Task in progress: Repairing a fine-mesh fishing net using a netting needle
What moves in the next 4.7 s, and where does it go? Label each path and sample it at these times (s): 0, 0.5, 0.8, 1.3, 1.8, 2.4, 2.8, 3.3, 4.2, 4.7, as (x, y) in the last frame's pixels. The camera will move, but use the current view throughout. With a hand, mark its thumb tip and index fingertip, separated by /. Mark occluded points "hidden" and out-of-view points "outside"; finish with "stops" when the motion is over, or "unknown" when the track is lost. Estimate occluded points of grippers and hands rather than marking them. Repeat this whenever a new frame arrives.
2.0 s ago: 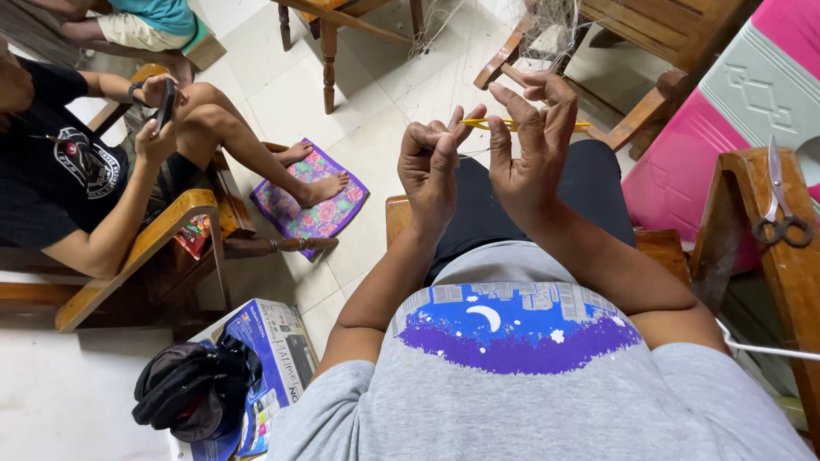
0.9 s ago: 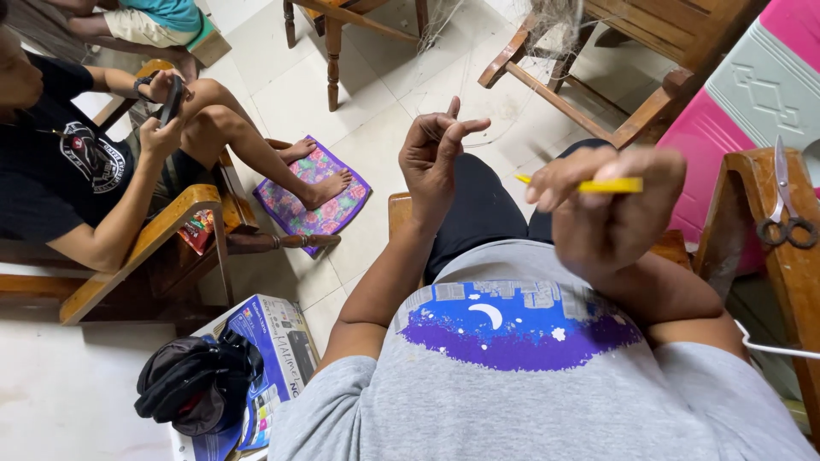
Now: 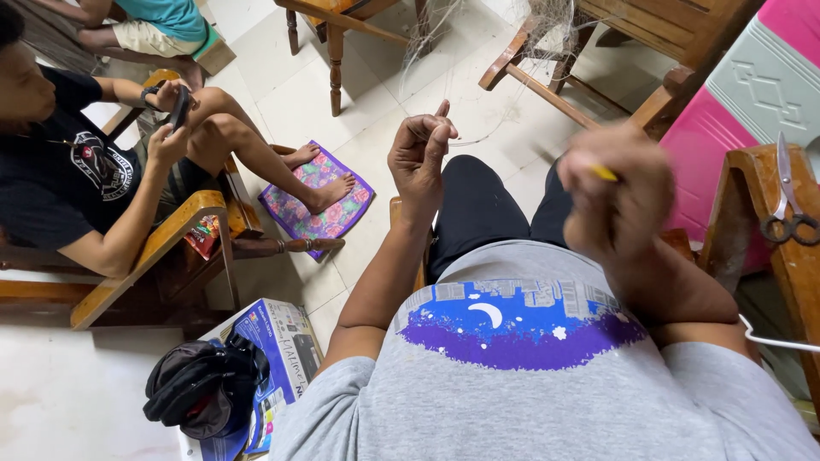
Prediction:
yellow netting needle: (602, 173) (490, 132) (508, 114) (523, 139) (529, 183) (567, 160) (561, 182) (572, 186) (548, 192) (529, 215)
left hand: (441, 129)/(442, 134) (432, 131)/(434, 132) (439, 141)/(439, 139) (425, 149)/(430, 151) (419, 151)/(423, 153) (420, 151)/(420, 144) (421, 150)/(420, 143) (417, 151)/(416, 145) (391, 163)/(398, 159) (411, 170)/(413, 165)
right hand: (589, 168)/(576, 175) (475, 128)/(465, 127) (462, 109)/(459, 95) (464, 131)/(462, 132) (492, 159)/(488, 126) (501, 154)/(495, 151) (500, 187)/(491, 186) (510, 190)/(501, 192) (494, 208)/(489, 208) (482, 239)/(482, 244)

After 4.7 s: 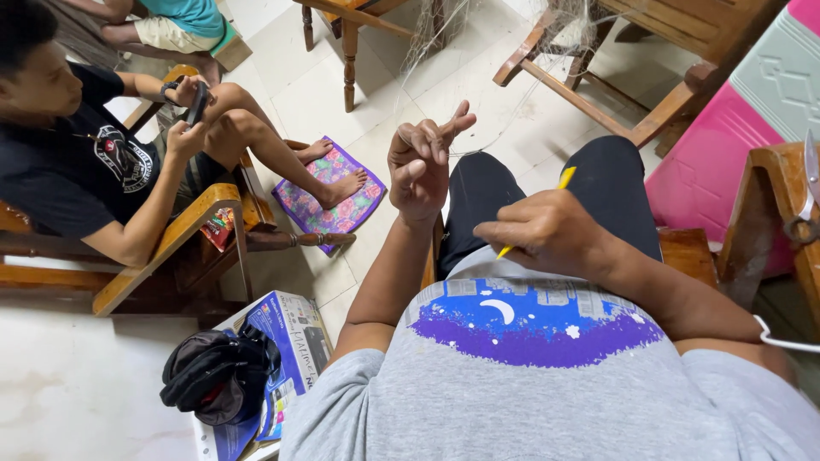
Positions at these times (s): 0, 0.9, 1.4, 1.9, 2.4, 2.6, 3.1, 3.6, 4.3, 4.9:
yellow netting needle: (537, 213) (501, 159) (501, 152) (503, 156) (504, 156) (499, 173) (502, 244) (539, 196) (575, 231) (578, 201)
left hand: (420, 166)/(421, 161) (475, 194)/(443, 166) (482, 190)/(451, 172) (434, 154)/(460, 173) (454, 200)/(472, 180) (473, 210)/(473, 177) (467, 205)/(463, 169) (445, 184)/(456, 175) (448, 160)/(451, 168) (478, 149)/(475, 151)
right hand: (489, 236)/(489, 241) (510, 142)/(495, 157) (498, 143)/(510, 149) (502, 156)/(518, 156) (500, 166)/(496, 159) (495, 195)/(489, 192) (510, 311)/(501, 311) (510, 191)/(509, 172) (526, 221)/(520, 229) (512, 215)/(498, 205)

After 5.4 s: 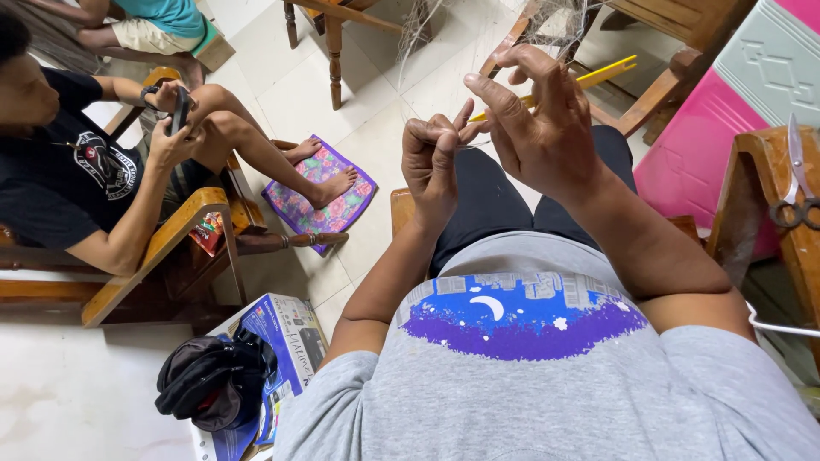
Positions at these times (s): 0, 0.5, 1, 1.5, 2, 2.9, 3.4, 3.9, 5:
yellow netting needle: (553, 90) (524, 98) (473, 141) (521, 155) (528, 210) (573, 127) (608, 128) (619, 155) (573, 133)
fine-mesh fishing net with white cord: (553, 19) (557, 21) (556, 21) (548, 24) (546, 25) outside outside outside (575, 16)
left hand: (449, 136)/(445, 142) (447, 126)/(448, 129) (461, 123)/(464, 127) (438, 118)/(442, 111) (446, 116)/(438, 112) (545, 108)/(520, 117) (565, 102)/(559, 111) (511, 23)/(521, 20) (506, 124)/(496, 102)
right hand: (485, 104)/(470, 80) (490, 104)/(476, 87) (436, 188)/(448, 166) (516, 162)/(510, 139) (489, 225)/(472, 218) (561, 94)/(565, 63) (581, 101)/(578, 95) (610, 131)/(604, 128) (560, 99)/(557, 95)

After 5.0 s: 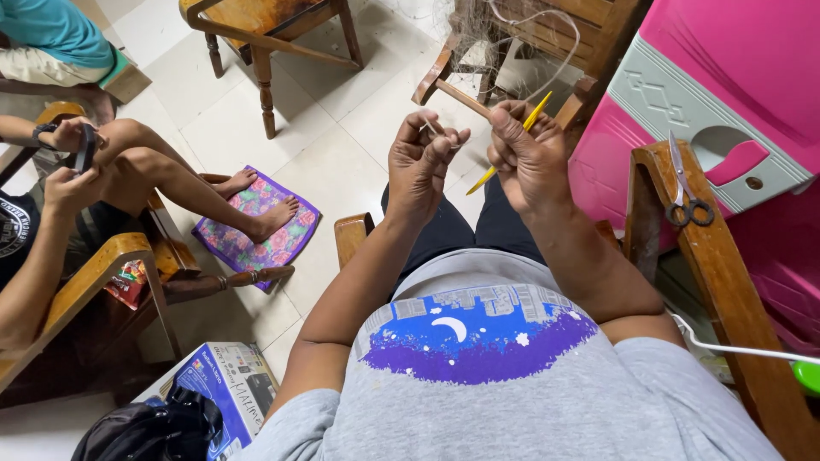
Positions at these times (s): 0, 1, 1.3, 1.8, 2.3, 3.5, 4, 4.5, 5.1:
yellow netting needle: (510, 142) (504, 154) (507, 155) (506, 158) (512, 162) (507, 162) stops
fine-mesh fishing net with white cord: (500, 36) (496, 53) (496, 50) (500, 56) (502, 62) (495, 58) stops
left hand: (449, 137)/(437, 116) (449, 136)/(446, 148) (445, 139)/(447, 141) (429, 141)/(439, 134) (444, 147)/(443, 133) (426, 149)/(432, 146) (437, 148)/(440, 140) (435, 149)/(443, 144) (438, 166)/(441, 161)
right hand: (495, 111)/(492, 108) (503, 117)/(503, 124) (508, 119)/(507, 121) (495, 129)/(497, 131) (493, 136)/(498, 135) (486, 137)/(496, 131) stops

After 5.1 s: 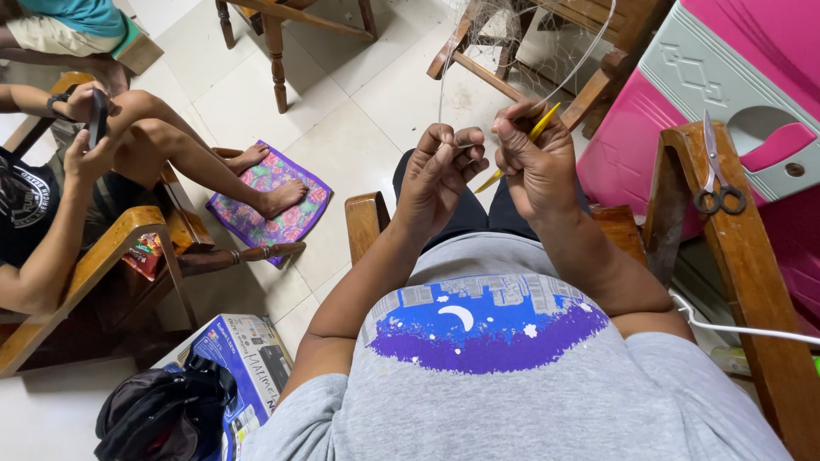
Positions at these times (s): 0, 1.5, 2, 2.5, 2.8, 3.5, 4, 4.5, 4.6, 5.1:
yellow netting needle: (519, 147) (511, 147) (501, 155) (499, 159) (497, 159) (500, 156) (509, 147) (464, 224) (463, 211) (473, 116)
fine-mesh fishing net with white cord: (510, 26) (511, 13) (513, 10) (512, 8) (513, 9) (509, 3) outside (496, 1) stops
left hand: (447, 147)/(450, 141) (465, 134)/(471, 125) (455, 137)/(459, 138) (458, 127)/(465, 120) (452, 141)/(455, 142) (446, 124)/(451, 118) (416, 123)/(419, 119) (443, 132)/(431, 124) (438, 127)/(425, 122) (449, 121)/(434, 121)
right hand: (500, 121)/(511, 115) (499, 116)/(495, 121) (489, 126)/(484, 129) (481, 129)/(476, 130) (480, 132)/(476, 134) (481, 128)/(477, 128) (478, 132)/(489, 111) (439, 221)/(427, 217) (433, 211)/(425, 205) (483, 112)/(466, 89)

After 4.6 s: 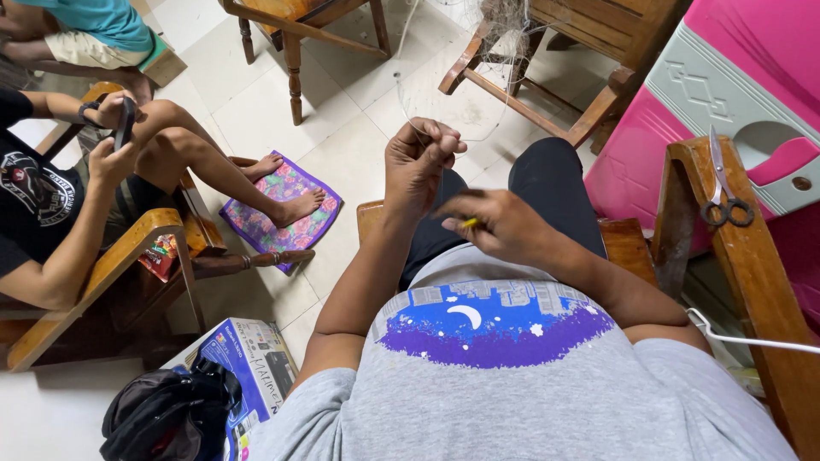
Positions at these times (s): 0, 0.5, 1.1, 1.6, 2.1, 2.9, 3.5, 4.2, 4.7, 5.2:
yellow netting needle: (471, 223) (483, 132) (527, 125) (464, 94) (459, 123) (521, 163) (477, 131) (476, 154) (531, 179) (519, 173)
fine-mesh fishing net with white cord: (505, 26) (505, 30) (508, 23) (511, 17) (516, 10) (510, 19) (508, 22) (515, 15) (506, 25) (503, 28)
left hand: (449, 142)/(437, 137) (460, 136)/(445, 137) (426, 127)/(413, 125) (432, 143)/(421, 142) (450, 148)/(437, 147) (435, 147)/(420, 145) (455, 157)/(434, 151) (457, 149)/(442, 146) (442, 145)/(424, 147) (403, 137)/(382, 141)
right hand: (442, 222)/(434, 216) (492, 128)/(477, 106) (522, 124)/(515, 108) (474, 113)/(453, 86) (456, 126)/(469, 110) (499, 171)/(488, 166) (461, 138)/(460, 123) (451, 177)/(446, 181) (478, 169)/(473, 158) (503, 163)/(491, 162)

